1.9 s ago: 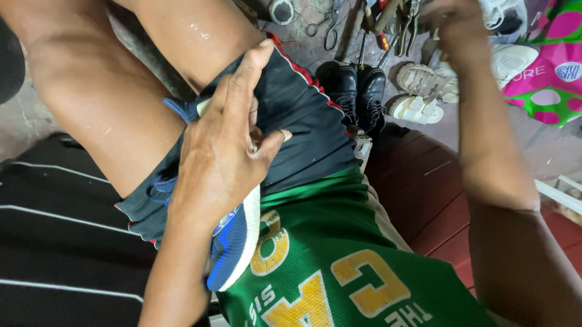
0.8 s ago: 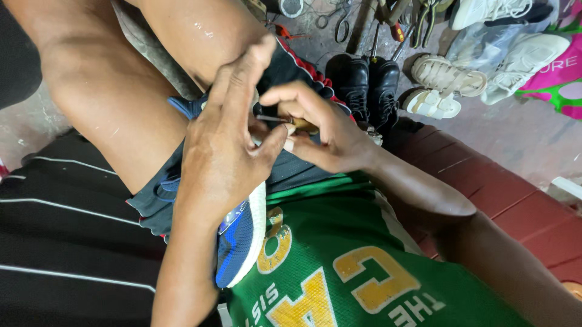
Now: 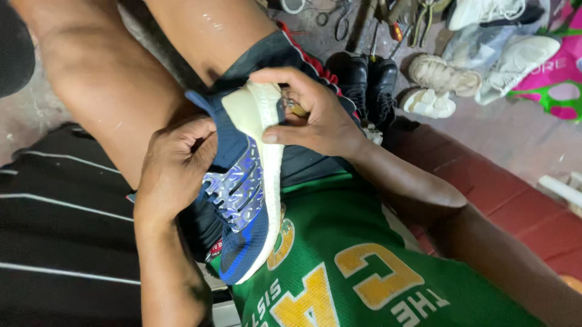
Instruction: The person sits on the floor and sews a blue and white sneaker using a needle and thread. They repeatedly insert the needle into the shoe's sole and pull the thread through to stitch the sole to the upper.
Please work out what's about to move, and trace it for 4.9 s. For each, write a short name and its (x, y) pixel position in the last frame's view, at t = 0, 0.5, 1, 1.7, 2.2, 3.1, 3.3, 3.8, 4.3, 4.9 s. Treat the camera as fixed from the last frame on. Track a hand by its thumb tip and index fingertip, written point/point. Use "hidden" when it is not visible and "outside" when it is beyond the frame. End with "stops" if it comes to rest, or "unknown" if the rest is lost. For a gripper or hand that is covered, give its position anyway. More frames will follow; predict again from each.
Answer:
blue and white sneaker: (244, 177) (246, 178) (239, 185) (241, 185) (236, 183) (238, 184) (235, 184) (249, 186) (214, 193) (211, 207)
wooden-handled stitching awl: (291, 105) (297, 107) (291, 115) (292, 110) (304, 119) (329, 100) (345, 81) (291, 118) (282, 141) (268, 180)
thin black thread: hidden hidden (166, 134) (121, 133) (130, 138) (137, 133) (139, 133) (152, 123) (184, 136) (240, 158)
left hand: (219, 135)/(221, 132) (198, 125)/(201, 125) (135, 160)/(114, 197) (221, 144)/(233, 123) (221, 137)/(230, 139) (210, 147)/(208, 148) (208, 133)/(212, 134) (228, 148)/(215, 158) (219, 150)/(221, 124) (186, 188)/(202, 129)
right hand: (266, 141)/(256, 82) (268, 137)/(258, 81) (262, 142)/(253, 94) (265, 143)/(254, 92) (288, 152)/(287, 62) (306, 113)/(317, 119) (331, 89)/(326, 102) (261, 128)/(282, 130) (261, 133)/(277, 144) (288, 179)/(268, 172)

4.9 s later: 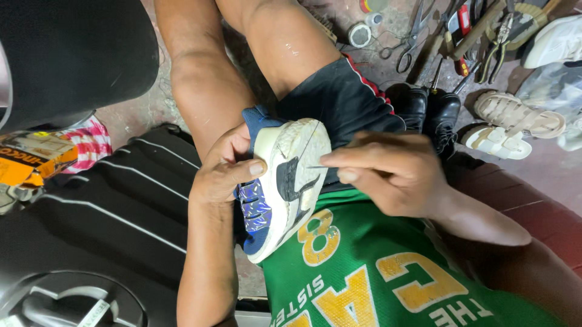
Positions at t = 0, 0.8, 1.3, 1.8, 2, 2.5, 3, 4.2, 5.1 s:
blue and white sneaker: (280, 183) (278, 186) (286, 175) (300, 173) (305, 168) (311, 169) (306, 171) (304, 167) (302, 175)
wooden-handled stitching awl: (327, 167) (314, 176) (339, 140) (356, 126) (355, 126) (366, 126) (357, 122) (358, 126) (362, 123)
left hand: (262, 168)/(277, 127) (261, 182)/(276, 144) (296, 154)/(298, 131) (319, 142)/(320, 129) (324, 141)/(327, 126) (330, 144)/(324, 128) (326, 137)/(321, 123) (307, 144)/(297, 141) (266, 130)/(264, 136)
right hand: (343, 170)/(329, 160) (338, 174)/(313, 162) (374, 148)/(346, 134) (377, 127)/(357, 120) (372, 125)/(355, 120) (386, 122)/(377, 120) (369, 123)/(367, 121) (362, 130)/(366, 130) (366, 125)/(367, 126)

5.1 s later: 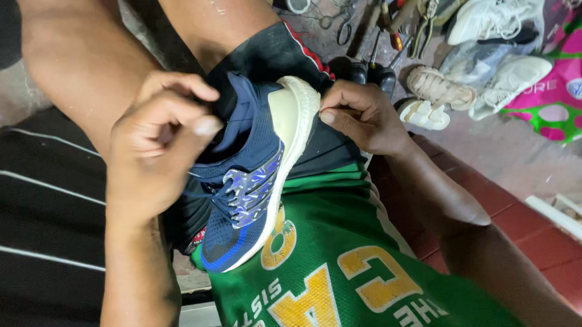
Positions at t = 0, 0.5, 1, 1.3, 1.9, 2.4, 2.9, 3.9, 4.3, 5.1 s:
wooden-handled stitching awl: (321, 111) hidden hidden hidden (306, 108) (307, 110) (311, 107) (307, 104) (314, 103) (315, 101)
left hand: (207, 122)/(203, 129) (240, 121)/(244, 123) (249, 114)/(261, 110) (244, 114)/(258, 110) (243, 120)/(254, 111) (248, 119)/(257, 107) (252, 117)/(260, 105) (258, 113)/(264, 111) (252, 109)/(259, 102) (252, 109)/(259, 102)
right hand: (325, 113)/(326, 115) (326, 116)/(319, 116) (313, 111)/(309, 106) (308, 107)/(303, 103) (301, 121)/(306, 106) (295, 122)/(320, 111) (296, 119)/(324, 110) (297, 120)/(325, 115) (299, 120)/(338, 113) (314, 108)/(322, 115)

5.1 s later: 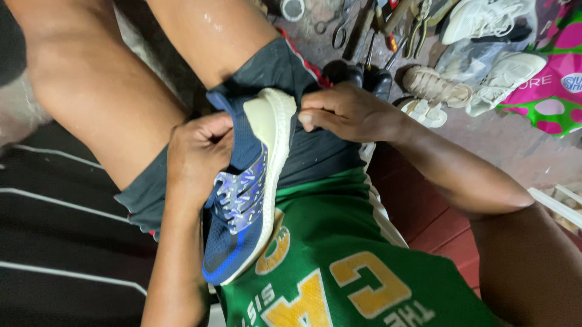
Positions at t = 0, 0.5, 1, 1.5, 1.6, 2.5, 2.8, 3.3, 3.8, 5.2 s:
blue and white sneaker: (249, 182) (250, 185) (238, 184) (232, 212) (230, 207) (240, 203) (239, 201) (237, 201) (237, 193) (240, 200)
wooden-handled stitching awl: (302, 111) (314, 113) (313, 116) (312, 120) (308, 120) hidden hidden hidden (327, 93) (316, 79)
thin black thread: hidden hidden hidden hidden hidden (298, 87) (296, 91) (293, 96) hidden (275, 84)
left hand: (240, 125)/(247, 117) (237, 125)/(242, 117) (195, 118)/(195, 111) (291, 136)/(297, 102) (293, 115)/(295, 102) (287, 84)/(267, 90) (269, 94)/(270, 76) (278, 95)/(275, 85) (238, 58)/(246, 49) (261, 84)/(255, 85)
right hand: (301, 118)/(311, 123) (313, 126)/(339, 115) (329, 114)/(348, 117) (313, 129)/(329, 126) (313, 132)/(327, 126) (314, 91)/(329, 94) (310, 97)/(324, 100) (307, 101)/(322, 106) (290, 91)/(286, 70) (285, 86)/(291, 90)

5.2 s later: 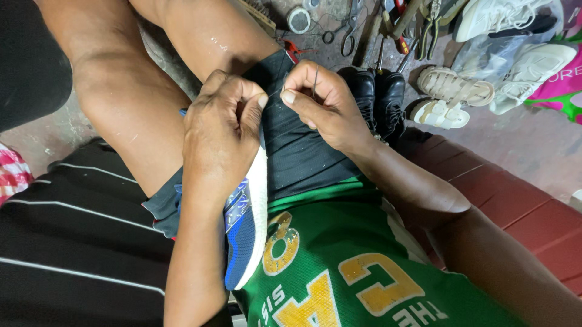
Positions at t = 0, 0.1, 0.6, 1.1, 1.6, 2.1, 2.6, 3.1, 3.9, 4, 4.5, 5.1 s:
blue and white sneaker: (246, 200) (246, 200) (242, 198) (253, 204) (250, 202) (245, 202) (248, 206) (242, 185) (248, 189) stops
wooden-handled stitching awl: (314, 88) (314, 87) (329, 116) (450, 80) (536, 54) (339, 126) (304, 132) (305, 112) (297, 115) (300, 117) (297, 122) (297, 114)
thin black thread: (275, 94) (275, 93) hidden hidden hidden hidden hidden hidden hidden hidden (186, 138) hidden
left hand: (261, 96)/(255, 97) (259, 97)/(253, 96) (257, 107)/(262, 65) (301, 136)/(271, 39) (300, 135)/(266, 33) (293, 131)/(251, 28) (294, 131)/(263, 31) (215, 148)/(207, 132) (140, 147)/(163, 152) (190, 137)/(203, 140) (166, 167)/(145, 200) (207, 154)/(206, 130)
right hand: (285, 96)/(291, 100) (284, 94)/(290, 97) (303, 129)/(304, 128) (286, 103)/(288, 102) outside (333, 107)/(314, 104) (296, 148)/(274, 98) (286, 143)/(271, 87) (270, 149)/(258, 99) (271, 147)/(259, 99) (269, 151)/(256, 102) (272, 147)/(258, 99)

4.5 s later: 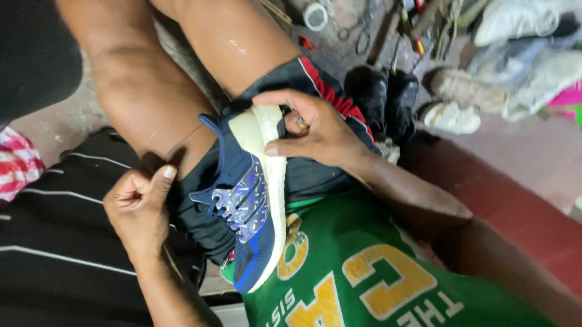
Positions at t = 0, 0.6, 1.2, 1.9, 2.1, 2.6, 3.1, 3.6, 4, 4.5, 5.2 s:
blue and white sneaker: (249, 193) (251, 192) (248, 191) (246, 192) (241, 191) (257, 196) (240, 194) (219, 214) (221, 219) (219, 222) (254, 191)
wooden-handled stitching awl: (299, 122) (299, 113) (325, 120) (328, 111) (340, 83) (304, 112) (317, 106) (334, 97) (245, 197) (228, 223) (312, 139)
thin black thread: (186, 141) hidden hidden hidden hidden hidden hidden (166, 113) (166, 113) (166, 113) hidden
left hand: (170, 167)/(150, 200) (209, 155)/(208, 131) (218, 147)/(212, 161) (215, 150)/(215, 149) (214, 141)/(219, 148) (229, 168)/(216, 174) (213, 166)/(221, 154) (172, 184)/(194, 150) (170, 194)/(197, 154) (182, 208)/(204, 165) (270, 169)/(266, 151)
right hand: (271, 151)/(257, 101) (274, 147)/(259, 98) (311, 152)/(307, 71) (305, 121)/(314, 122) (325, 95)/(326, 106) (278, 119)/(296, 127) (287, 115)/(305, 127) (328, 83)/(304, 74) (255, 191)/(228, 181) (265, 207)/(220, 216) (345, 144)/(318, 135)

